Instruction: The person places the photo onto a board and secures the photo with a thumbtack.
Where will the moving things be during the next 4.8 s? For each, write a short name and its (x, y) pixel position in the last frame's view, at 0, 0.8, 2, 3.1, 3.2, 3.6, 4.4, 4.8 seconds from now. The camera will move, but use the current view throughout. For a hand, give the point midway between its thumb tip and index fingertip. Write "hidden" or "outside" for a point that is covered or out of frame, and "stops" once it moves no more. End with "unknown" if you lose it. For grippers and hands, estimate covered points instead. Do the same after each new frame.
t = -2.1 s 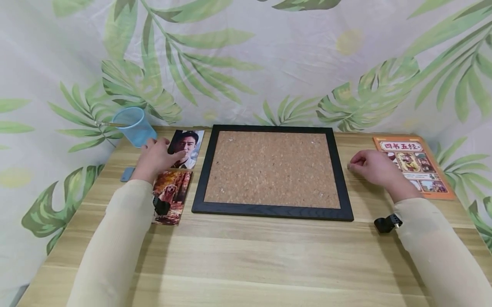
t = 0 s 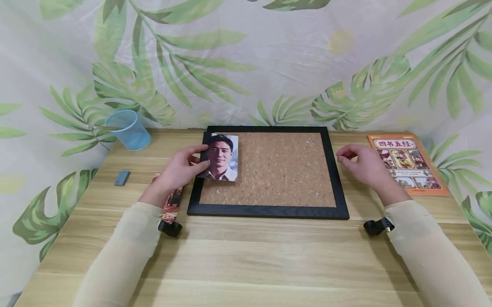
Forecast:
portrait photo of a man: (220, 157) (240, 165) (240, 165) (239, 164) (239, 164) (239, 164) (243, 164) (243, 164)
small metal thumbtack: (337, 157) (309, 157) (249, 143) stops
left hand: (201, 154) (225, 161) (228, 163) (228, 162) (228, 163) (228, 162) (223, 164) (204, 165)
right hand: (328, 156) (299, 157) (241, 144) (237, 145) (237, 145) (238, 145) (246, 142) (264, 148)

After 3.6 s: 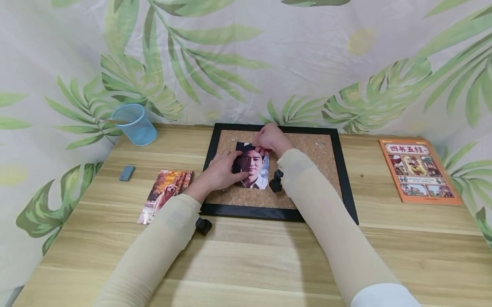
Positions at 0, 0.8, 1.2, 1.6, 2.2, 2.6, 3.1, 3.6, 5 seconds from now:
photo of a dog in autumn leaves: (165, 195) (165, 195) (165, 195) (165, 195) (174, 201) (174, 200) (173, 194) (187, 182) (287, 173)
small metal thumbtack: (361, 176) hidden hidden hidden hidden hidden (362, 177) (363, 177) (356, 166)
left hand: (236, 162) (231, 163) (211, 164) (182, 175) (160, 187) (158, 185) (153, 179) (161, 168) (257, 160)
right hand: (246, 145) (254, 141) (273, 149) (312, 161) (350, 169) (356, 172) (352, 175) (353, 175) (345, 167)

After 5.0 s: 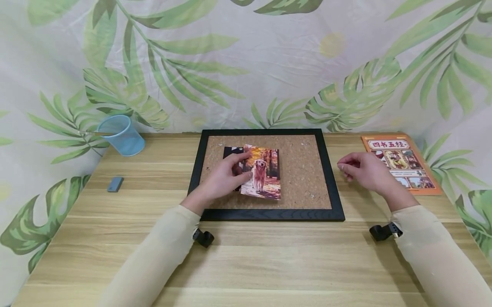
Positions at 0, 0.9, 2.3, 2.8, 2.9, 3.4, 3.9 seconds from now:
photo of a dog in autumn leaves: (261, 172) (282, 169) (286, 169) stops
small metal thumbtack: (338, 164) (315, 154) (284, 148) stops
left hand: (243, 163) (264, 161) (268, 163) stops
right hand: (329, 165) (306, 155) (275, 147) stops

